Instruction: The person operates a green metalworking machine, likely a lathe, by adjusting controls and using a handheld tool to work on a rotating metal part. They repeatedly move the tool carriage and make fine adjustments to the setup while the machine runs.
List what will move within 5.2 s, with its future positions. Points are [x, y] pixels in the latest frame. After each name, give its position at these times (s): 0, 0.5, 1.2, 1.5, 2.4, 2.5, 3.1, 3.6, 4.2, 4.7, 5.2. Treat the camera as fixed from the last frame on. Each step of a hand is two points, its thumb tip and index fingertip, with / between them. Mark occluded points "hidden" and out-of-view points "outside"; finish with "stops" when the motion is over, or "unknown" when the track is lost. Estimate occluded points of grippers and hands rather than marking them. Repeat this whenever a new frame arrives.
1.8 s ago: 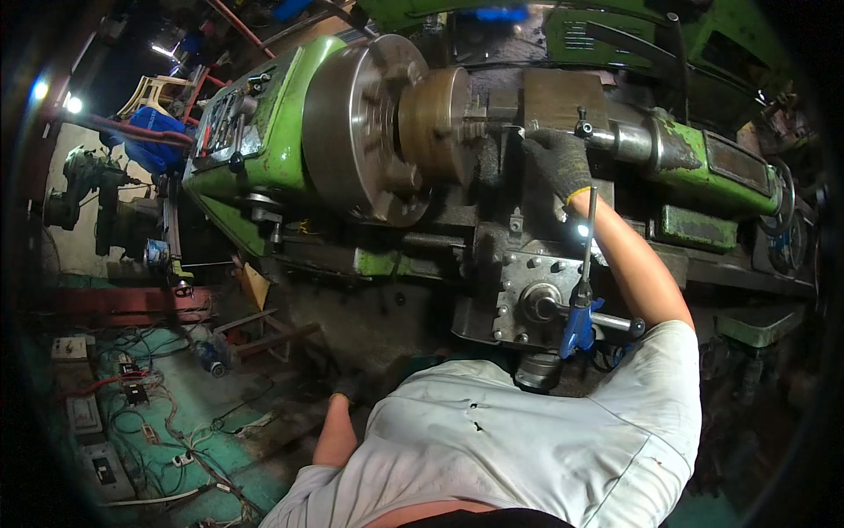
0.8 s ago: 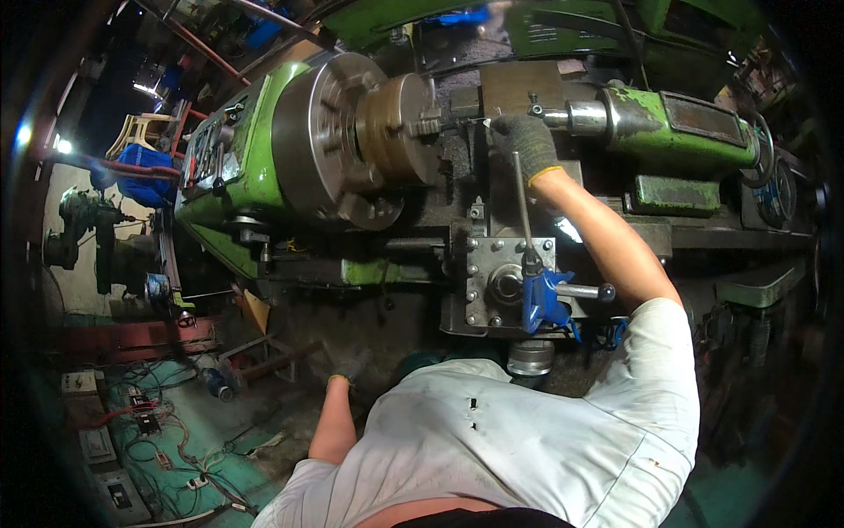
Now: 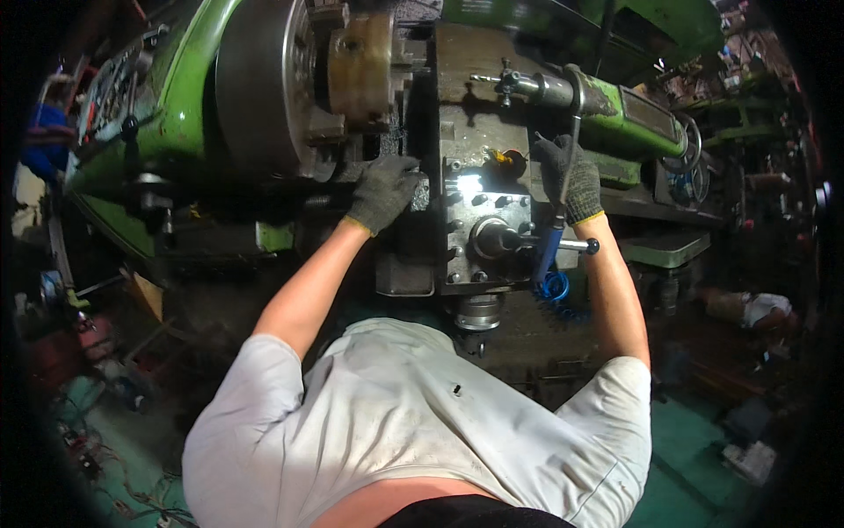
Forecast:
small red oil cup: [509, 164] [509, 164] [496, 153] [482, 154] [485, 140] [484, 141] [479, 137] [470, 121] [474, 94] [476, 93] [472, 99]
yellow-handled brush: [500, 157] [500, 157] hidden hidden [517, 146] [508, 146] [476, 131] [506, 118] [505, 77] [503, 74] [499, 72]
left hand: [410, 178]/[414, 162] [473, 164]/[476, 145] [488, 160]/[487, 152] [476, 150]/[477, 144] [484, 158]/[491, 124] [481, 159]/[490, 124] [471, 136]/[482, 124] [482, 141]/[480, 111] [482, 117]/[472, 92] [484, 115]/[471, 88] [480, 121]/[469, 99]
right hand: [548, 158]/[545, 145] [545, 179]/[539, 162] [501, 164]/[507, 139] [497, 154]/[495, 140] [542, 152]/[542, 139] [533, 151]/[533, 137] [503, 147]/[494, 131] [535, 132]/[531, 119] [537, 93]/[534, 79] [537, 87]/[533, 73] [535, 86]/[530, 72]

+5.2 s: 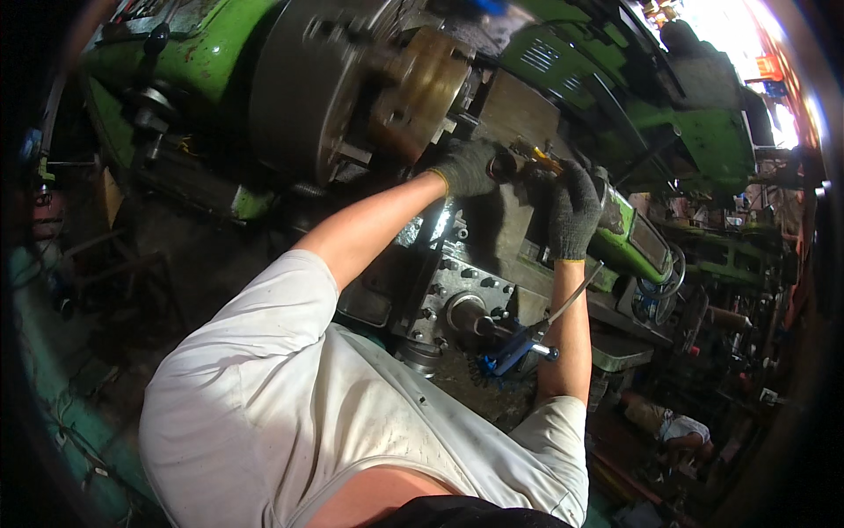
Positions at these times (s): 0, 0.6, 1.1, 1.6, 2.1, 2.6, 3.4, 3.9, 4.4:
small red oil cup: [501, 166] [506, 168] [505, 169] [499, 169] [495, 182] [497, 231] stops
yellow-handled brush: [543, 160] [544, 149] [539, 142] [546, 157] [536, 194] [511, 241] stops
left hand: [495, 185]/[495, 159] [493, 186]/[495, 154] [499, 191]/[497, 153] [488, 180]/[487, 155] [481, 197]/[494, 165] [486, 243]/[493, 210] [455, 286]/[445, 248] [361, 243]/[363, 224] [351, 250]/[353, 233]
right hand: [564, 181]/[566, 166] [573, 164]/[573, 146] [570, 133]/[562, 128] [554, 166]/[558, 145] [538, 198]/[543, 175] [521, 247]/[531, 227] [539, 391]/[538, 389] [645, 259]/[654, 253] [653, 270]/[659, 260]

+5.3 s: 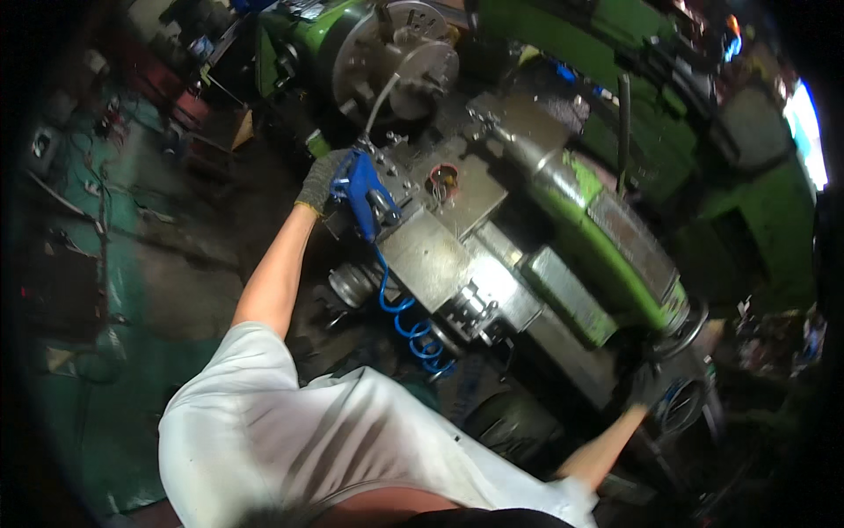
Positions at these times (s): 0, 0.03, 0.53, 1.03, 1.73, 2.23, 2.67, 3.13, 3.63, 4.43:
left hand: [346, 147]/[355, 141] [350, 152]/[359, 144] [391, 157]/[398, 152] [391, 153]/[397, 148] [373, 168]/[376, 164] stops
right hand: [674, 332]/[680, 329] [659, 352]/[665, 349] [472, 453]/[473, 456] [652, 373]/[664, 369] [693, 326]/[699, 323] [711, 329]/[706, 322] [709, 337]/[703, 331] [712, 334]/[704, 328] stops

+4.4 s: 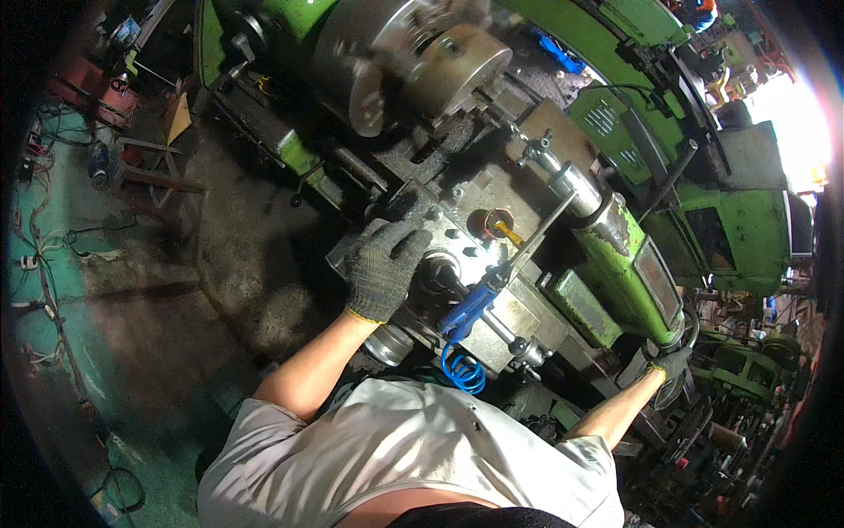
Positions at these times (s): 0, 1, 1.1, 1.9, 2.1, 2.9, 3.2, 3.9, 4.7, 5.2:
left hand: [425, 235]/[416, 226] [427, 238]/[420, 227] [429, 240]/[423, 229] [328, 248]/[326, 231] [310, 283]/[303, 279] [323, 310]/[319, 307] [329, 317]/[324, 314] [325, 317]/[322, 313] [324, 310]/[321, 306] [331, 296]/[327, 293]
right hand: [693, 339]/[687, 328] [695, 343]/[684, 329] [695, 343]/[685, 329] [610, 318]/[616, 310] [580, 304]/[590, 286] [530, 292]/[527, 294] [535, 289]/[531, 290] [519, 295]/[516, 288] [525, 304]/[524, 293] [526, 306]/[529, 300]

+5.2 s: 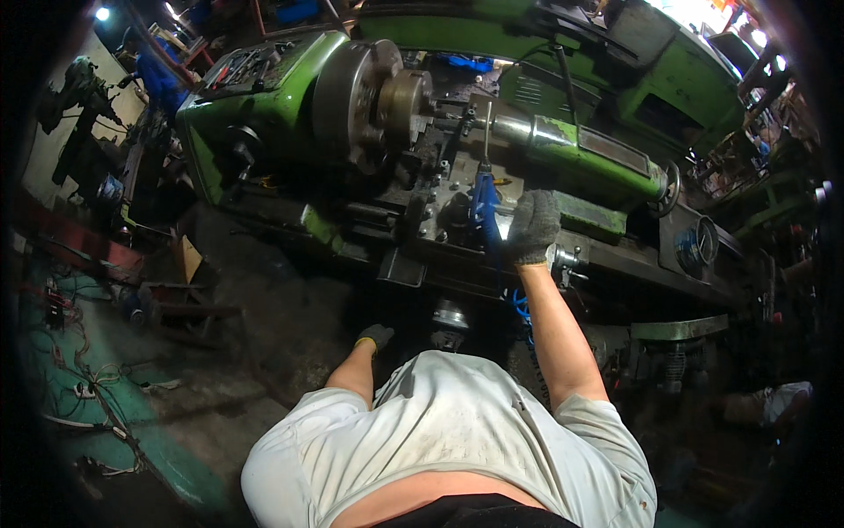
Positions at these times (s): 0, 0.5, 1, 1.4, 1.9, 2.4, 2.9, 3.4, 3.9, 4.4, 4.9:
blue air blow gun: [485, 205] [485, 205] [485, 205] [485, 205] [494, 197] [564, 225] [542, 126] [498, 112] [494, 114] [480, 131] [472, 143]
left hand: [393, 331]/[389, 333] [400, 334]/[397, 335] [385, 322]/[379, 323] [334, 248]/[329, 252] [346, 267]/[334, 257] [383, 223]/[383, 218] [459, 180]/[454, 176] [468, 191]/[460, 189] [465, 192]/[457, 193] [470, 190]/[461, 190] [471, 189]/[462, 188]
right hand: [523, 202]/[525, 201] [526, 199]/[524, 202] [515, 205]/[520, 202] [522, 211]/[525, 200] [487, 221]/[506, 193] [576, 211]/[563, 203] [527, 115]/[527, 130] [486, 103]/[485, 106] [475, 119]/[473, 113] [468, 136]/[475, 131] [470, 150]/[476, 135]

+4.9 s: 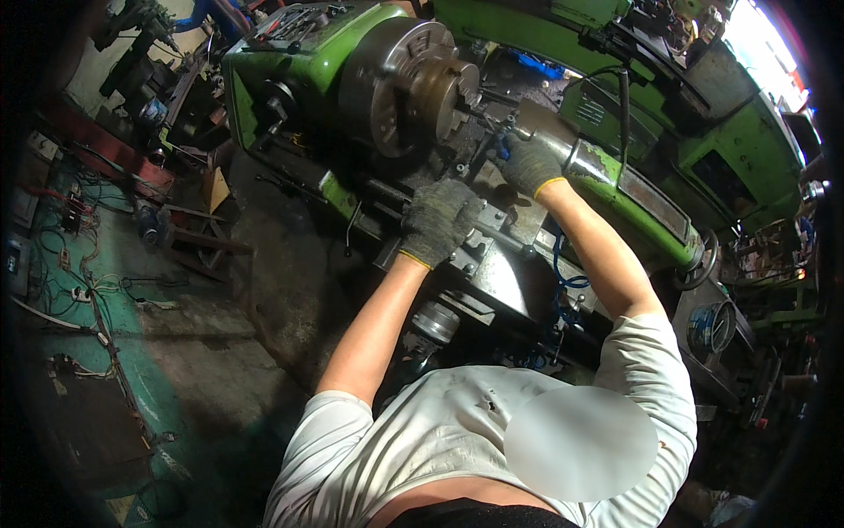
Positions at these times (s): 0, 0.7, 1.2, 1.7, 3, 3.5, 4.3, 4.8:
blue air blow gun: [502, 150] [498, 150] [500, 155] [512, 149] [515, 156] [481, 220] stops
control lever with black knob: [350, 234] [350, 234] [350, 234] [350, 234] [350, 234] [347, 235] [351, 211] [343, 211]
left hand: [478, 203]/[472, 199] [478, 204]/[472, 200] [477, 204]/[471, 200] [478, 204]/[472, 201] [447, 201]/[445, 188] [363, 258]/[355, 254] [346, 202]/[354, 209] [351, 207]/[341, 212]
right hand: [497, 158]/[509, 143] [496, 163]/[504, 153] [498, 169]/[509, 155] [503, 156]/[511, 145] [506, 162]/[525, 150] [535, 238]/[567, 203] [518, 203]/[523, 195] [523, 200]/[529, 190]

